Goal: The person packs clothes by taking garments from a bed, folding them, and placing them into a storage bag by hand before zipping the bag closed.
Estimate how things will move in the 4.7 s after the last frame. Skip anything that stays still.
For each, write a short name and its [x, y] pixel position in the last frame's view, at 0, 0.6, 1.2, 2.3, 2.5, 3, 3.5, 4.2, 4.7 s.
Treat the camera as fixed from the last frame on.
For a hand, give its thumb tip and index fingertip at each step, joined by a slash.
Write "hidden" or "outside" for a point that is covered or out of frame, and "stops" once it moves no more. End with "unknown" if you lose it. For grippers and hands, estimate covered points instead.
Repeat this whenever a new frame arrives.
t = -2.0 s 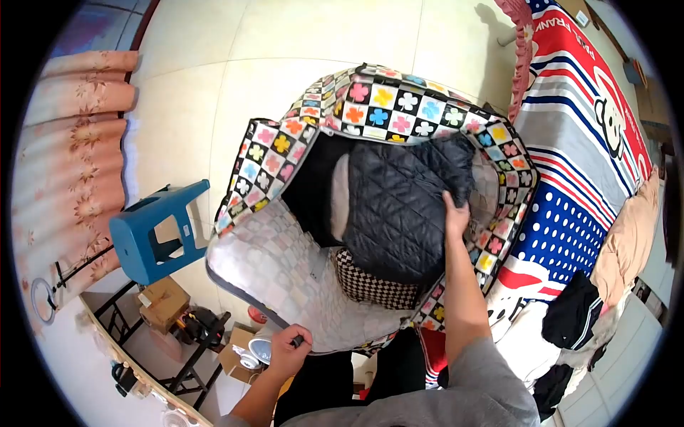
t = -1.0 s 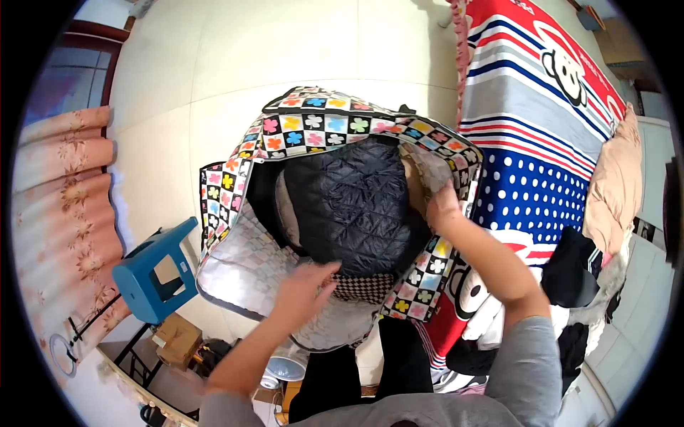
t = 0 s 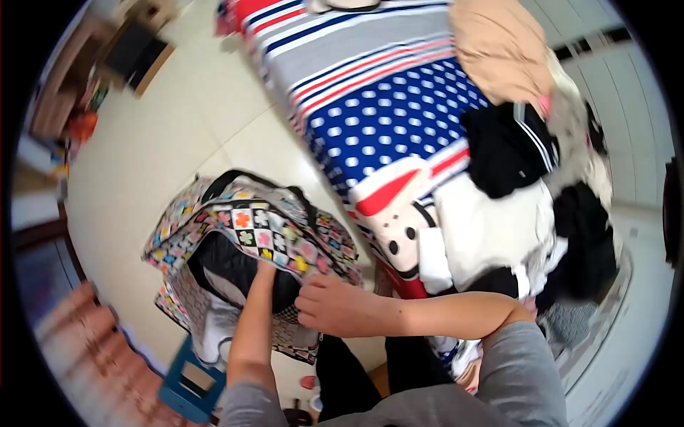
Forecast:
flower-patterned storage bag: [251, 256] [354, 317] [354, 317] [354, 317] [354, 317] [354, 317] [354, 317] [222, 300] [220, 286]
folded black garment: [586, 251] [586, 251] [587, 259] [564, 333] [573, 359] [565, 375] outside [227, 311] [227, 317]
left hand: [266, 230]/[268, 225] [298, 259]/[281, 251] [483, 327]/[477, 321] [613, 326]/[588, 320] [622, 365]/[611, 344] unknown
right hand: [313, 324]/[317, 315] [548, 287]/[557, 284] [610, 278]/[595, 296] [578, 402]/[592, 383] [585, 414]/[597, 395] [603, 297]/[638, 248] [600, 406]/[575, 389] [232, 349]/[225, 320] [202, 321]/[203, 302]

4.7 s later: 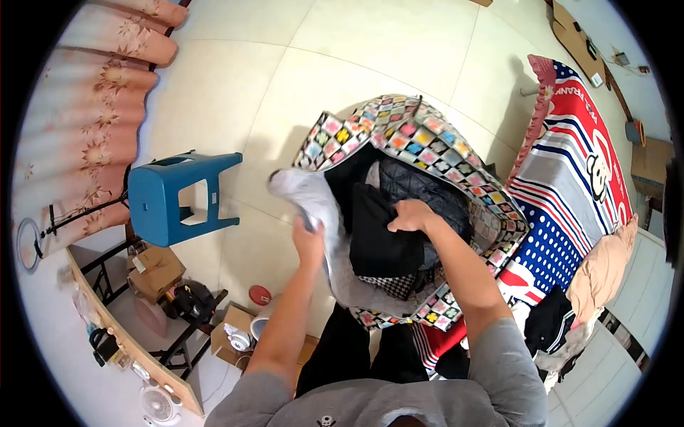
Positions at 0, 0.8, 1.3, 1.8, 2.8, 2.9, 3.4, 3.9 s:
flower-patterned storage bag: [401, 208] [429, 196] [426, 210] [433, 232] stops
folded black garment: [383, 235] [375, 203] [405, 163] stops
black long-sleeved top: [519, 369] [519, 369] [519, 369] [519, 369] [501, 372] [500, 371] [519, 346] [577, 339]
left hand: [317, 223]/[307, 222] [371, 261]/[357, 260] [373, 241]/[367, 224] [442, 306]/[443, 292] [503, 426]/[500, 415] [500, 424]/[502, 412] outside unknown
right hand: [391, 226]/[393, 209] [386, 189]/[384, 171] [439, 302]/[443, 294] [463, 380]/[464, 376] outside/[485, 426] outside [522, 420]/[539, 421] outside

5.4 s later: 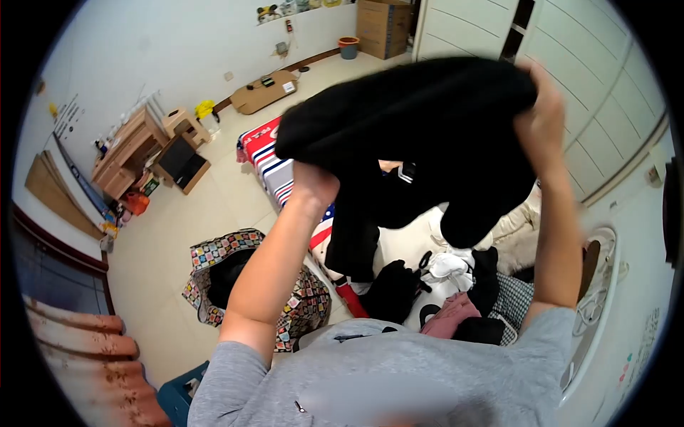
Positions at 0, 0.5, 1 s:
black long-sleeved top: [417, 133] [322, 161] [328, 283]
left hand: [312, 127]/[332, 117] [274, 150]/[294, 141] [241, 239]/[232, 225]
right hand: [518, 86]/[515, 68] [383, 157]/[368, 156] [344, 263]/[330, 272]

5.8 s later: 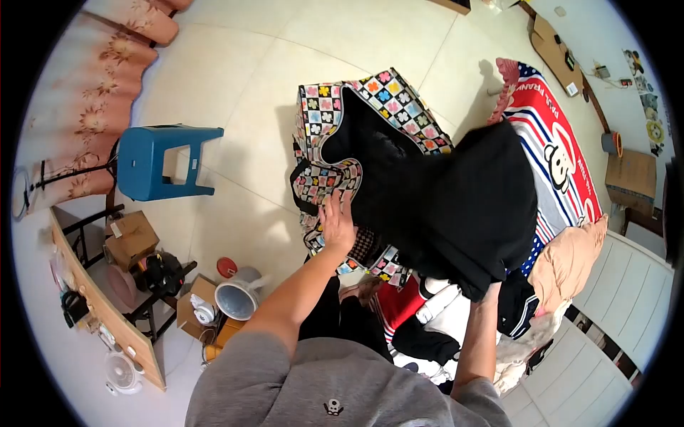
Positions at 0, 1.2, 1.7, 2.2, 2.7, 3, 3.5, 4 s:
black long-sleeved top: [465, 208] [329, 168] [344, 170] [368, 167] stops
black garment with white stripes: [518, 307] [518, 307] [518, 307] [518, 307] [518, 307] [512, 309] [523, 315] [524, 292]
left hand: [349, 221]/[347, 197] [303, 230]/[297, 242] [308, 221]/[296, 233] [315, 220]/[301, 215] [443, 326]/[432, 331] [418, 330]/[409, 337] [426, 332]/[416, 339] [392, 264]/[382, 254]
right hand: [488, 252]/[481, 242] [323, 209]/[319, 187] [346, 226]/[343, 218] [451, 336]/[460, 333] [492, 342]/[493, 347] [512, 322]/[501, 326] [527, 328]/[526, 325] [540, 339]/[543, 320]

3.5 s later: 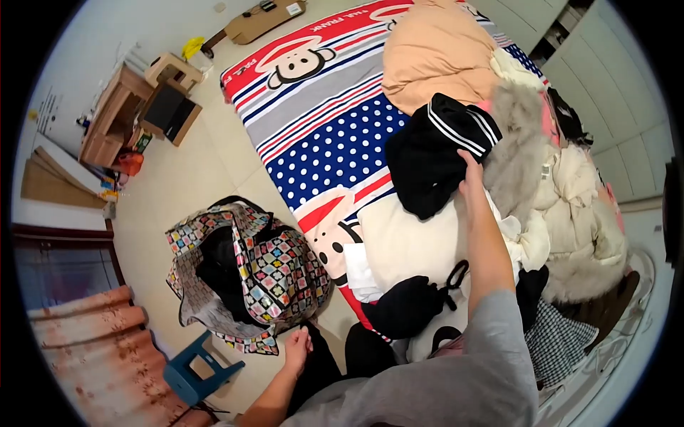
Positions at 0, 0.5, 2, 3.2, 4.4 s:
black garment with white stripes: [440, 152] [269, 206] [218, 269] stops
sheer white garment: [518, 240] hidden hidden [520, 247] [414, 362]
left hand: [304, 328]/[306, 341] [217, 317]/[204, 318] [195, 323]/[197, 330] [403, 310]/[398, 314] [383, 349]/[395, 311]
right hand: [458, 151]/[460, 148] [298, 205]/[288, 186] [216, 294]/[210, 291] [516, 260]/[520, 255] [469, 297]/[454, 291]

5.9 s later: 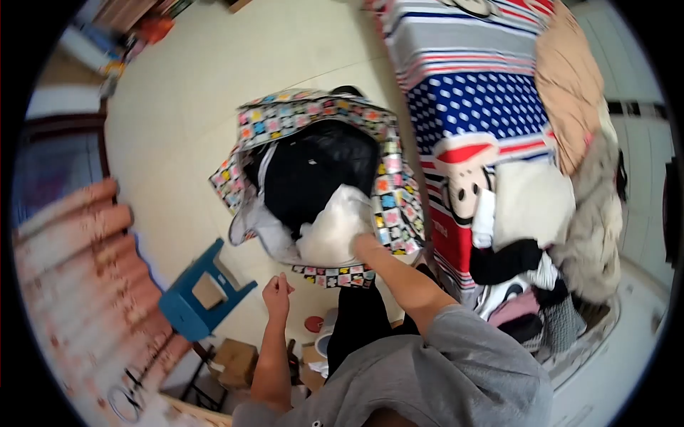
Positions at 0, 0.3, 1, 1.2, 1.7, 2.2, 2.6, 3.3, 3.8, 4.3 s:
flower-patterned storage bag: [321, 187] [321, 187] [321, 187] [321, 187] [321, 187] [321, 187] [321, 187] [321, 187] [321, 187] [304, 208]
folded cream sweatshirt: [531, 203] [531, 203] [533, 201] [535, 203] [539, 205] [534, 203] [539, 203] [588, 206] [547, 160] [266, 169]
left hand: [283, 274]/[287, 289] [349, 251]/[344, 246] [618, 352]/[618, 350] [622, 343]/[621, 341] [538, 319]/[535, 316] [410, 347]/[400, 365] [417, 329]/[403, 335] [403, 328]/[397, 325] [308, 258]/[288, 255] [236, 237]/[211, 233]
right hand: [353, 248]/[354, 245] [384, 295]/[379, 292] [539, 228]/[535, 233] [543, 229]/[537, 233] [544, 229]/[543, 230] [541, 237]/[543, 239] [504, 225]/[519, 212] [601, 215]/[600, 208] [623, 235]/[615, 175] [260, 188]/[248, 165]

